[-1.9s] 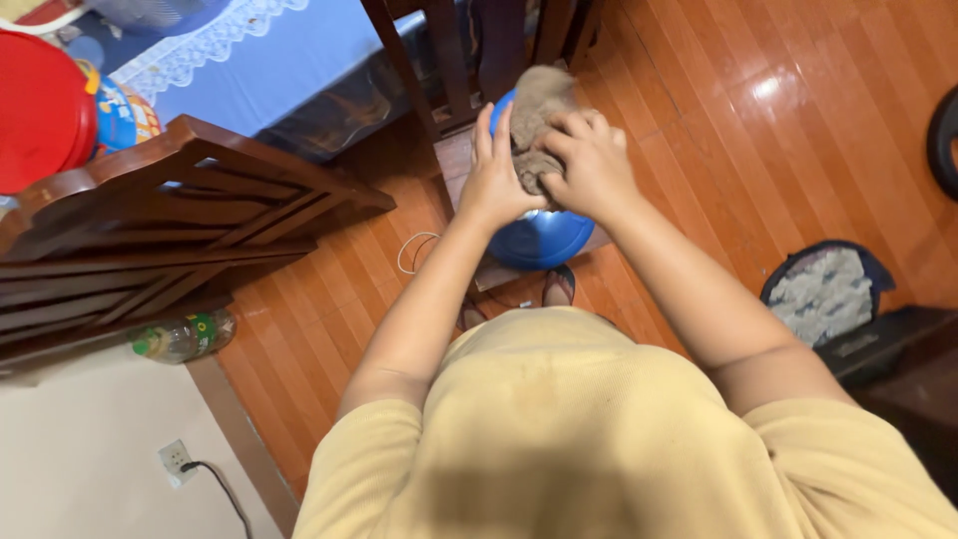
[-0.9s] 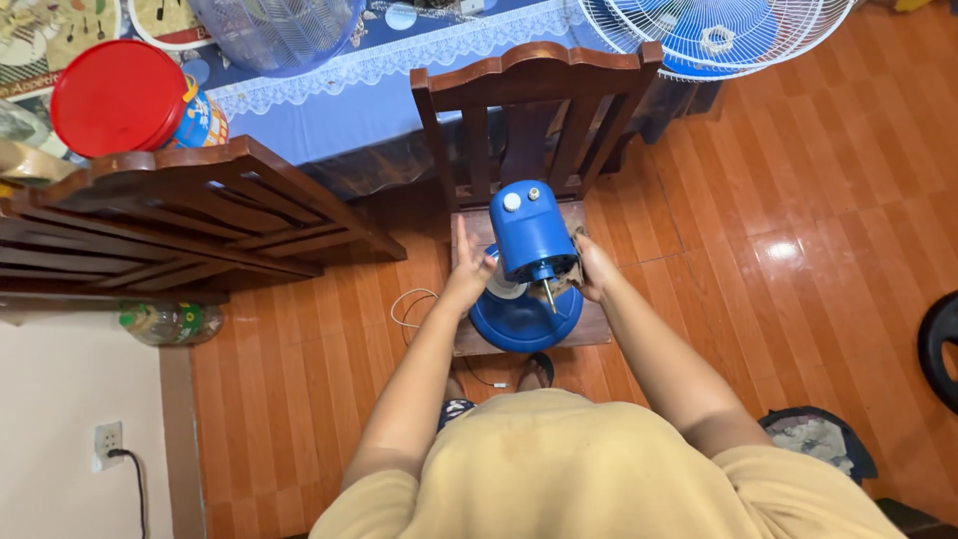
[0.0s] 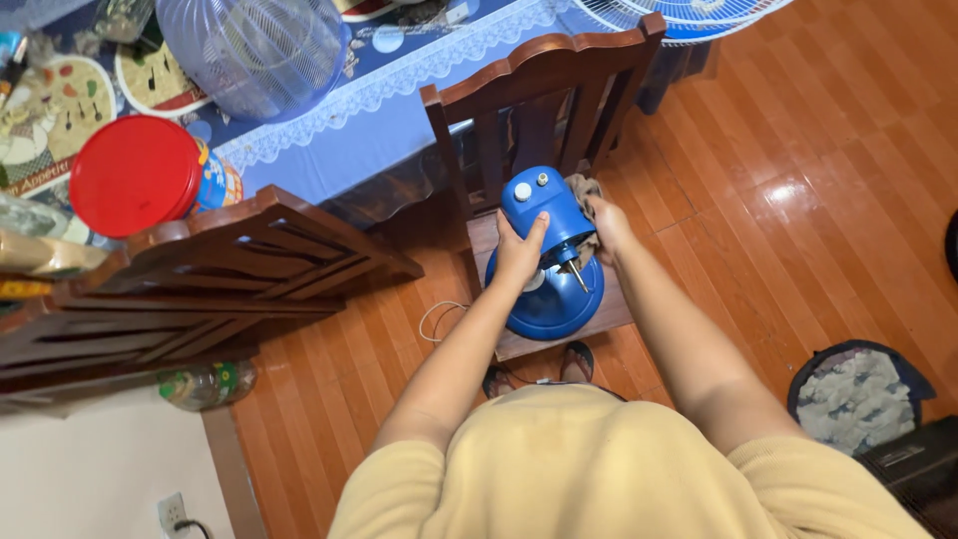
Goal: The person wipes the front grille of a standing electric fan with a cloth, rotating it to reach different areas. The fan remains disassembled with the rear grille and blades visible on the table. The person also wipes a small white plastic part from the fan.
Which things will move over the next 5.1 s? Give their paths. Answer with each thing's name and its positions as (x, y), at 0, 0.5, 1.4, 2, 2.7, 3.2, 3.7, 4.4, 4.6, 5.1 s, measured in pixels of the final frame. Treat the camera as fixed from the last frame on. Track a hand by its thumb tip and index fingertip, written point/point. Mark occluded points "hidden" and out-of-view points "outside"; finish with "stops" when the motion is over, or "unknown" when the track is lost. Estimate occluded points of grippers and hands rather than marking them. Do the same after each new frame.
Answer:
brown cleaning cloth: (585, 202) (739, 235) (830, 56) (823, 81) (826, 292) (872, 300) (910, 171) (812, 195) (728, 259) (719, 258)
white wire fan grille: (681, 12) (681, 12) outside outside (837, 111) (872, 198) outside (880, 246) (844, 243) (814, 223)
left hand: (542, 218)/(507, 203) (591, 175)/(542, 132) (606, 11)/outside outside (645, 143)/(646, 126) (681, 223)/(691, 189) (781, 269)/(767, 227) (724, 285)/(720, 261) (705, 280)/(700, 263) (684, 261)/(677, 236)
right hand: (582, 191)/(565, 198) (788, 214)/(754, 203) outside (840, 41)/(845, 27) (877, 264)/(876, 267) (867, 325)/(845, 275) (844, 197)/(861, 178) (775, 258)/(771, 251) (712, 312)/(710, 279) (715, 303)/(702, 283)

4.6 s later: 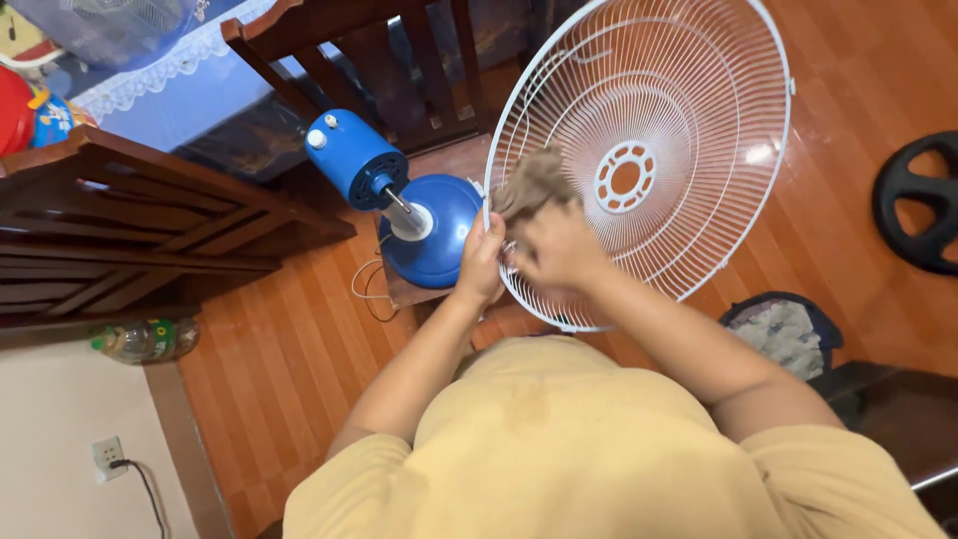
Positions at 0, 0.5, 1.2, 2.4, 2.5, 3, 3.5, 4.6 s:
brown cleaning cloth: (533, 186) (521, 185) (553, 181) (532, 179) (513, 202) (543, 207) (633, 238) (566, 240)
white wire fan grille: (632, 165) (593, 142) (599, 134) (618, 139) (633, 164) (624, 192) (590, 166) (599, 130)
left hand: (500, 208)/(513, 192) (465, 186)/(479, 162) (476, 197)/(487, 168) (479, 208)/(492, 186) (483, 211)/(494, 188) (501, 213)/(499, 185) (496, 242)/(495, 208) (473, 203)/(478, 169)
right hand: (513, 241)/(520, 209) (515, 232)/(508, 212) (529, 223)/(548, 190) (523, 219)/(524, 200) (504, 245)/(504, 234) (519, 259)/(518, 244) (627, 285)/(610, 269) (575, 284)/(551, 258)

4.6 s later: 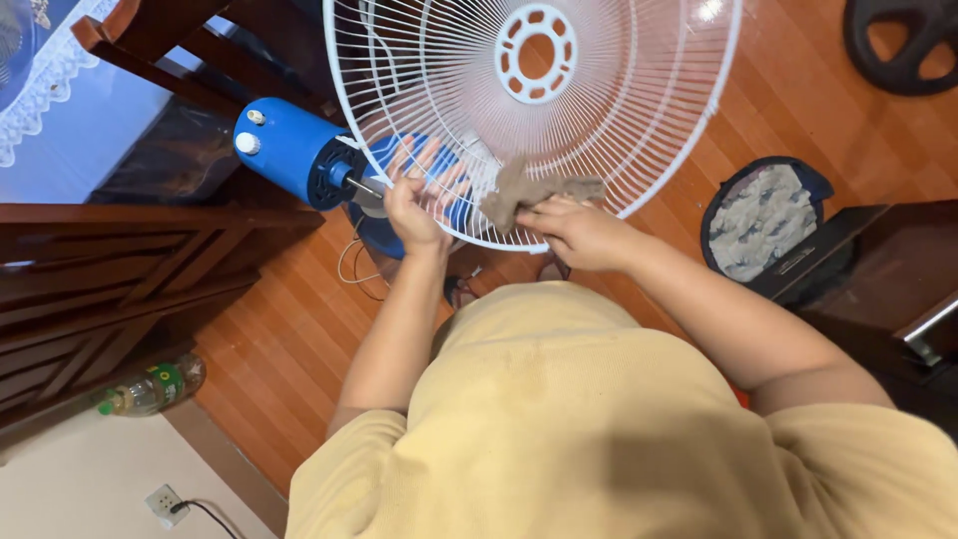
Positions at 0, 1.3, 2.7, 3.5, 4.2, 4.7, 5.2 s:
brown cleaning cloth: (531, 193) (518, 176) (513, 133) (532, 88) (424, 174) (483, 121) (586, 101)
white wire fan grille: (534, 63) (583, 69) (606, 135) (575, 119) (527, 132) (472, 112) (565, 142)
left hand: (423, 183)/(419, 143) (467, 188)/(439, 130) (527, 232)/(498, 176) (480, 241)/(450, 179) (447, 252)/(413, 200) (517, 243)/(457, 175) (501, 168)/(472, 147)
right hand: (554, 236)/(522, 217) (538, 185)/(534, 166) (514, 150)/(515, 141) (505, 117)/(535, 69) (441, 185)/(413, 172) (466, 115)/(462, 94) (604, 118)/(590, 96)

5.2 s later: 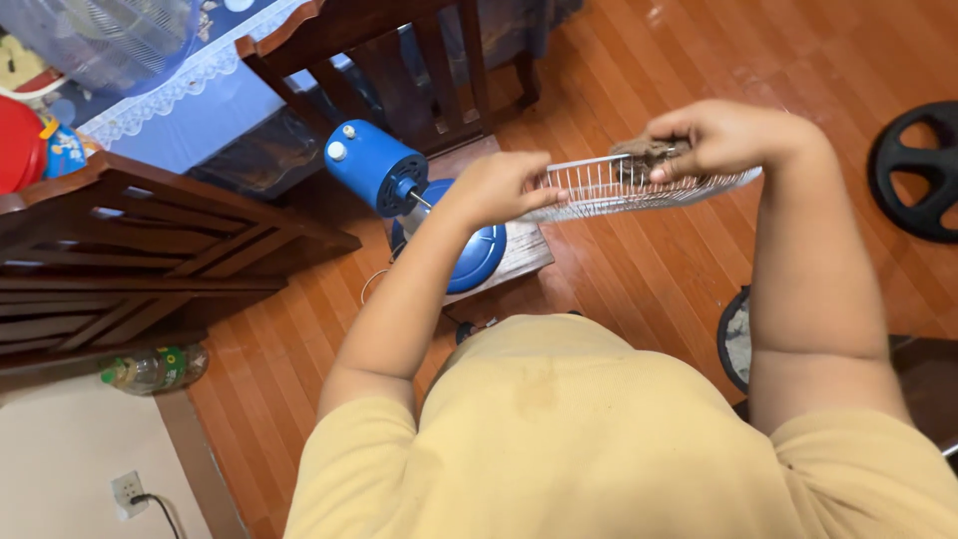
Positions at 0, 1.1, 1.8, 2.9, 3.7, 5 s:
brown cleaning cloth: (644, 156) (547, 145) (528, 206) (651, 179) (608, 125) (555, 185)
white wire fan grille: (621, 186) (549, 183) (530, 167) (583, 223) (575, 214) (591, 142)
left hand: (562, 196)/(540, 177) (544, 236)/(555, 175) (493, 167)/(507, 137) (568, 225)/(551, 221) (530, 221)/(534, 235) (444, 181)/(470, 202)
right hand: (658, 171)/(648, 153) (562, 195)/(557, 177) (543, 252)/(542, 224) (587, 160)/(608, 183) (591, 157)/(617, 109) (523, 226)/(523, 203)

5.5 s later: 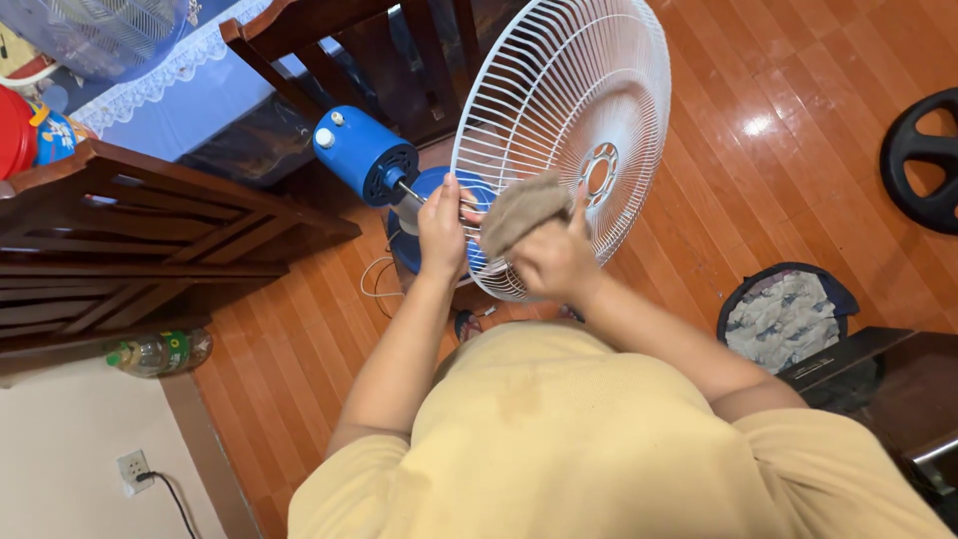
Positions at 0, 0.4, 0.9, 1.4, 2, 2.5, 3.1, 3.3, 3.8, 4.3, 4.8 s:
brown cleaning cloth: (524, 210) (654, 95) (633, 172) (599, 122) (622, 191) (598, 174) (631, 134) (558, 184) (570, 177) (572, 157) (601, 167)
white wire fan grille: (569, 147) (570, 165) (566, 221) (570, 225) (601, 183) (568, 195) (576, 186) (549, 184) (532, 186) (534, 182) (548, 136)
left hand: (446, 177)/(471, 196) (479, 211)/(498, 231) (504, 246)/(506, 258) (558, 196)/(546, 212) (583, 214)/(579, 197) (560, 224)/(558, 213) (541, 230)/(550, 212) (504, 205)/(514, 195) (514, 204)/(520, 192) (521, 207)/(527, 191) (456, 196)/(470, 185)
right hand: (521, 251)/(521, 243) (617, 135)/(618, 115) (615, 113)/(626, 133) (682, 75)/(645, 87) (640, 116)/(636, 103) (618, 155)/(603, 146) (628, 103)/(600, 110) (539, 209)/(546, 184) (553, 196)/(567, 165) (565, 197)/(558, 185) (629, 119)/(608, 117)

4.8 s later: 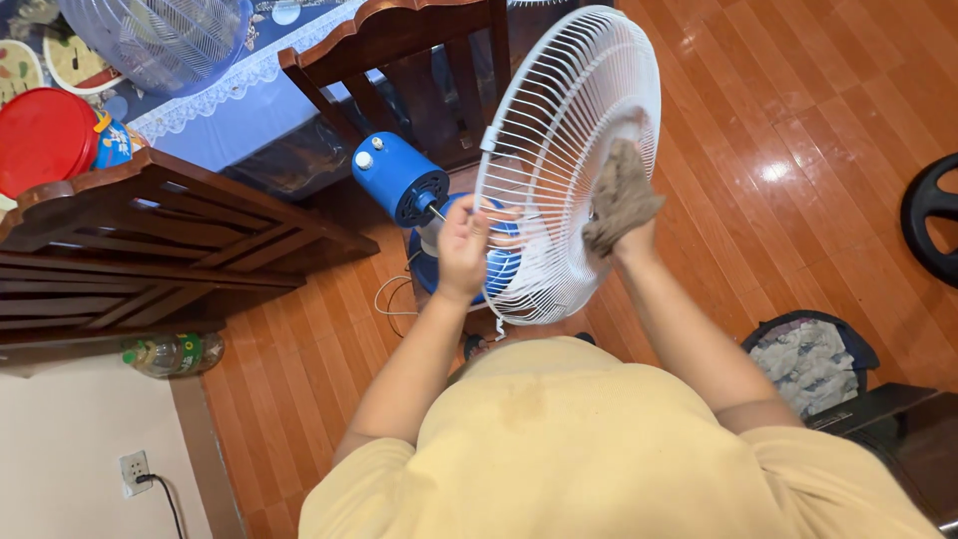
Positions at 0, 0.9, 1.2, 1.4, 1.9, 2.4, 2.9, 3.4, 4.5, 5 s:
brown cleaning cloth: (620, 198) (649, 174) (603, 236) (678, 170) (600, 150) (616, 243) (636, 245) (635, 284) (574, 253) (568, 246)
white wire fan grille: (572, 165) (594, 182) (542, 186) (546, 191) (573, 225) (566, 253) (571, 263) (579, 271) (511, 275) (518, 280)
left hand: (481, 215)/(494, 206) (547, 217)/(554, 208) (469, 202)/(479, 203) (474, 210)/(486, 210) (541, 251)/(546, 249) (550, 250)/(542, 249) (539, 274)/(530, 272) (539, 283)/(532, 248) (512, 266)/(478, 279) (515, 259)/(493, 269)
right hand: (649, 153)/(630, 151) (626, 184)/(628, 162) (634, 225)/(631, 200) (697, 176)/(694, 188) (578, 172)/(583, 167) (590, 197)/(590, 201) (629, 191)/(632, 208) (578, 211)/(602, 235) (589, 220)/(581, 217) (585, 208)/(581, 205)

